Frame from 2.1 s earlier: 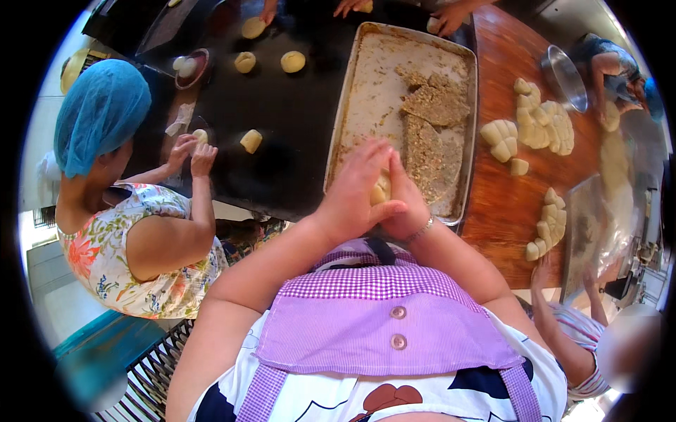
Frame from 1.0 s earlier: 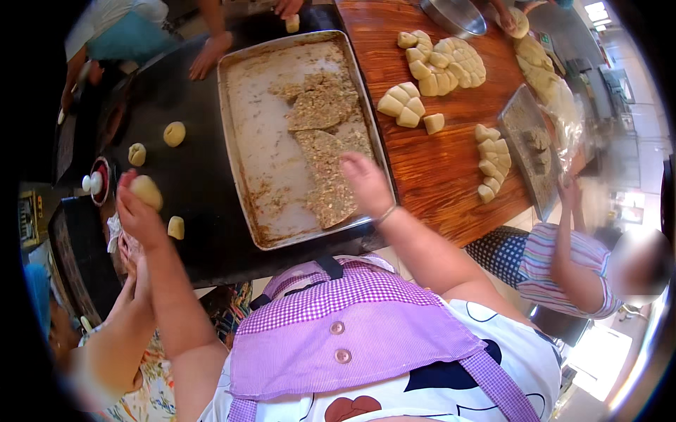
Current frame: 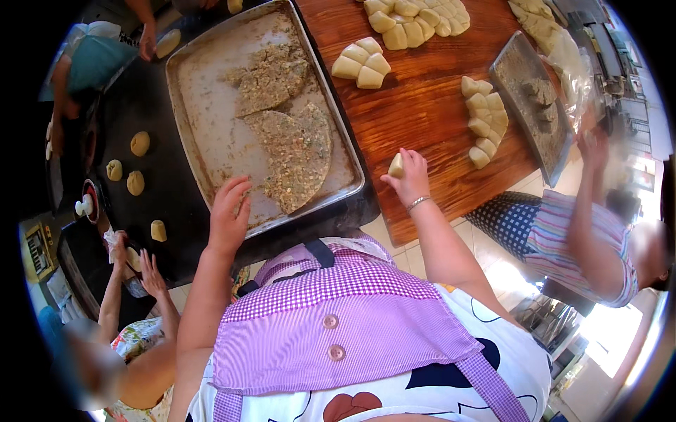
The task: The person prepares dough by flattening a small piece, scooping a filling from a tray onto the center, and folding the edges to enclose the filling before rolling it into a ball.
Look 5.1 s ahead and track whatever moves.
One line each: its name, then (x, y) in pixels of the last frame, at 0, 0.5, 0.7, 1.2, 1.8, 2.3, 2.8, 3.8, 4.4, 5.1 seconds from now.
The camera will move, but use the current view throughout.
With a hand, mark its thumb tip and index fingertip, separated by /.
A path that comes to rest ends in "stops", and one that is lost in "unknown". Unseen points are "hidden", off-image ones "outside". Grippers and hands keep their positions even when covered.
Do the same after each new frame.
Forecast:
pale dough piece: (397, 166) (389, 169) (385, 170) (398, 165) (389, 168) (204, 234) (215, 251) (228, 196) (228, 171) (230, 164)
lump of nut filling: hidden hidden hidden hidden hidden (275, 192) (265, 191) (242, 189) (247, 174) (247, 169)
left hand: (247, 200)/(249, 186) (254, 209)/(258, 195) (257, 209)/(262, 195) (268, 219)/(269, 204) (258, 203)/(256, 188) (185, 218)/(210, 198) (198, 244)/(211, 226) (217, 177)/(234, 164) (225, 164)/(235, 153) (220, 158)/(220, 141)
right hand: (387, 176)/(403, 149) (364, 153)/(381, 124) (377, 141)/(396, 119) (365, 167)/(378, 138) (392, 165)/(398, 151) (267, 194)/(261, 170) (275, 196)/(272, 188) (248, 157)/(232, 168) (247, 155)/(237, 151) (248, 138)/(236, 143)

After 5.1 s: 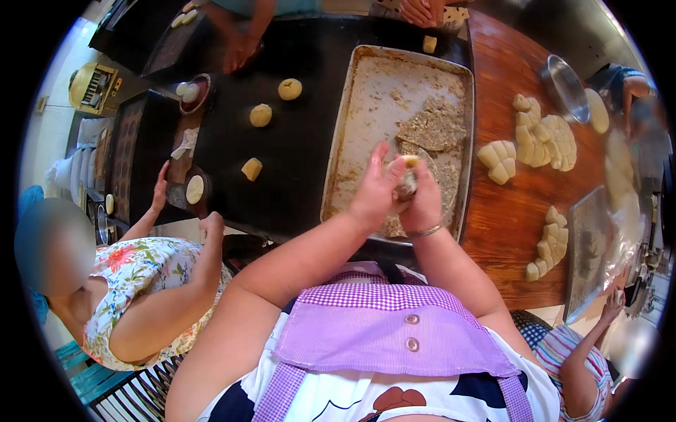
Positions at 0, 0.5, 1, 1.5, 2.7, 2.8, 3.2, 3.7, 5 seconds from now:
pale dough piece: (406, 175) (401, 174) (389, 171) (394, 167) (388, 183) (393, 189) (387, 190) (386, 208) (382, 213)
lump of nut filling: (405, 186) (396, 184) (386, 183) (385, 179) (371, 201) (374, 207) hidden hidden hidden
left hand: (398, 164)/(394, 149) (390, 175)/(394, 161) (371, 173)/(385, 163) (372, 159)/(389, 153) (353, 186)/(373, 179) (355, 191)/(376, 192) (371, 214)/(380, 187) (378, 229)/(380, 209) (382, 237)/(378, 209)
right hand: (420, 165)/(404, 161) (395, 182)/(397, 162) (389, 180)/(390, 160) (398, 168)/(397, 152) (378, 202)/(377, 172) (374, 219)/(376, 182) (387, 205)/(377, 187) (380, 207)/(363, 198) (396, 182)/(350, 188)

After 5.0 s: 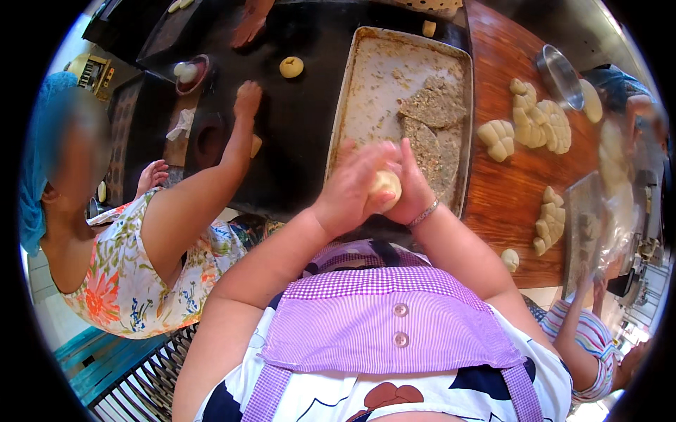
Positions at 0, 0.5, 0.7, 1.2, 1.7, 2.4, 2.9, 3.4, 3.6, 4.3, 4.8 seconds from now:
pale dough piece: (384, 188) (279, 111) (278, 89) stops
pale dough piece: (499, 152) (499, 152) (499, 152) (494, 152) (494, 200) (487, 217) (484, 214) (482, 211) (481, 210) (475, 200) (338, 183)
left hand: (398, 186)/(392, 162) (267, 89)/(283, 87) (270, 76)/(250, 67) (356, 183)/(363, 165) (377, 196)/(385, 182) (385, 200)/(395, 187) (384, 201)/(390, 194) (381, 207)/(386, 202) (379, 217)/(387, 209) (375, 179)/(380, 177) (307, 156)/(348, 163)
right hand: (406, 141)/(359, 149) (439, 155)/(427, 162) (484, 171)/(475, 184) (481, 152)/(493, 162) (478, 208)/(501, 200) (469, 221)/(486, 208) (464, 203)/(483, 188) unknown

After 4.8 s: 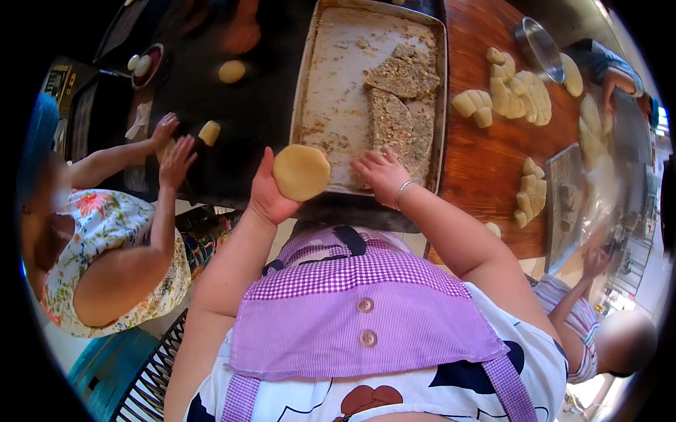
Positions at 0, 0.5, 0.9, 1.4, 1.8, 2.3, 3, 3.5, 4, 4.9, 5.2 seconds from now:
pale dough piece: (301, 172) (313, 165) (339, 145) (358, 138) (363, 129) (358, 134) (360, 131) (351, 136) (356, 139) (359, 154) (363, 148)
lump of nut filling: (364, 177) (349, 139) (348, 148) (363, 147) (366, 132) hidden hidden hidden (360, 145) (358, 156) hidden
left hand: (266, 145)/(312, 145) (281, 146)/(315, 143) (340, 128)/(357, 123) (360, 129)/(364, 126) (346, 114)/(365, 110) (358, 130)/(359, 117) (361, 135)/(358, 111) (349, 134)/(350, 116) (337, 137)/(348, 125) (331, 140)/(356, 130) (360, 148)/(359, 127)
right hand: (375, 183)/(358, 161) (342, 161)/(347, 126) (348, 168)/(355, 112) (378, 126)/(359, 123) (394, 116)/(367, 110) (368, 134)/(367, 118) (379, 120)/(358, 120) (357, 131)/(355, 112) (353, 146)/(363, 117) (365, 158)/(356, 126) (366, 153)/(361, 139)

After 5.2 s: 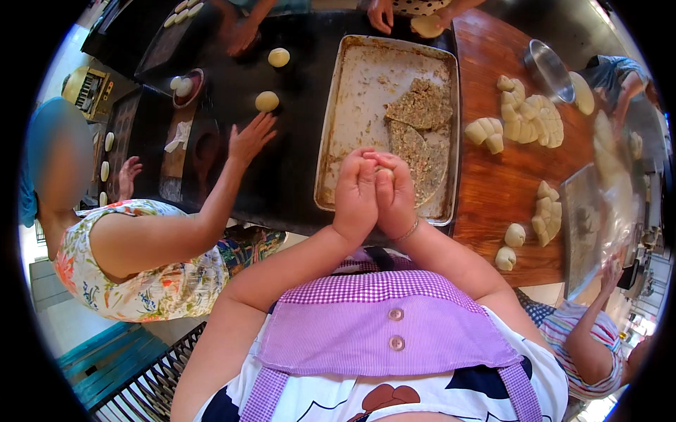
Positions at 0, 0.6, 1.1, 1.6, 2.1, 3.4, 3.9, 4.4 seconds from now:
pale dough piece: (378, 173) (395, 188) (393, 213) (368, 199) (347, 187) (239, 94) stops
pale dough piece: (475, 132) (475, 132) (475, 132) (475, 132) (475, 132) (480, 231) (469, 248) (464, 258)
small cluster of dough pieces: (490, 132) (490, 132) (490, 132) (490, 132) (490, 132) (486, 210) (489, 204) (489, 204)
left hand: (373, 169)/(374, 152) (393, 165)/(398, 148) (401, 197)/(401, 163) (386, 202)/(390, 180) (338, 153)/(351, 155) (462, 238)/(472, 220) (447, 230)/(458, 225) (408, 224)/(417, 220)
right hand: (378, 174)/(374, 162) (414, 141)/(393, 130) (421, 145)/(372, 157) (400, 154)/(355, 164) (372, 151)/(347, 152) (481, 231)/(495, 233) (455, 258)/(476, 239) (462, 243)/(481, 232)

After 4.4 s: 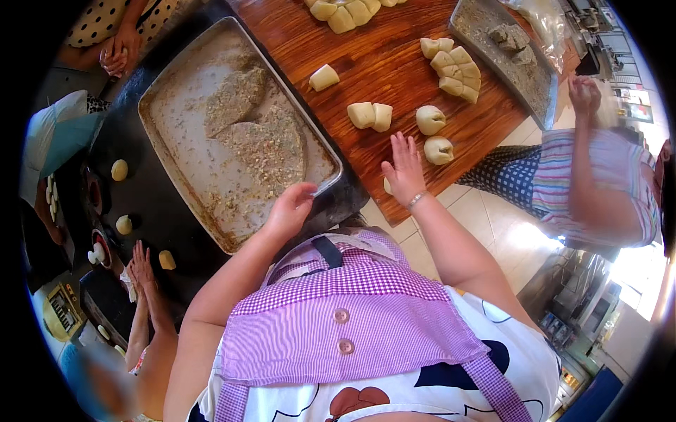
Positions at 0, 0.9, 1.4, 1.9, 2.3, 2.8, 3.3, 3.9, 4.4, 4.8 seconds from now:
pale dough piece: (390, 186) (390, 184) (390, 185) (202, 248) (192, 267) (189, 261) (189, 269) (192, 271) (194, 265) (196, 259)
broken chunk of nut filling: hidden hidden hidden (282, 189) (297, 179) (271, 192) (263, 193) (263, 194) (267, 191) (256, 194)
left hand: (309, 203)/(314, 191) (300, 215)/(303, 206) (300, 209)/(304, 198) (191, 225)/(221, 205) (188, 252)/(205, 231) (186, 245)/(204, 225) (187, 253)/(203, 234) (192, 256)/(206, 238) (192, 251)/(208, 232) (192, 242)/(211, 223)
right hand: (378, 172)/(391, 144) (365, 182)/(381, 154) (396, 183)/(410, 173) (298, 196)/(298, 183) (301, 164)/(317, 150) (287, 165)/(296, 164) (268, 185)/(284, 169) (240, 177)/(252, 157) (286, 190)/(289, 168) (283, 200)/(262, 179)

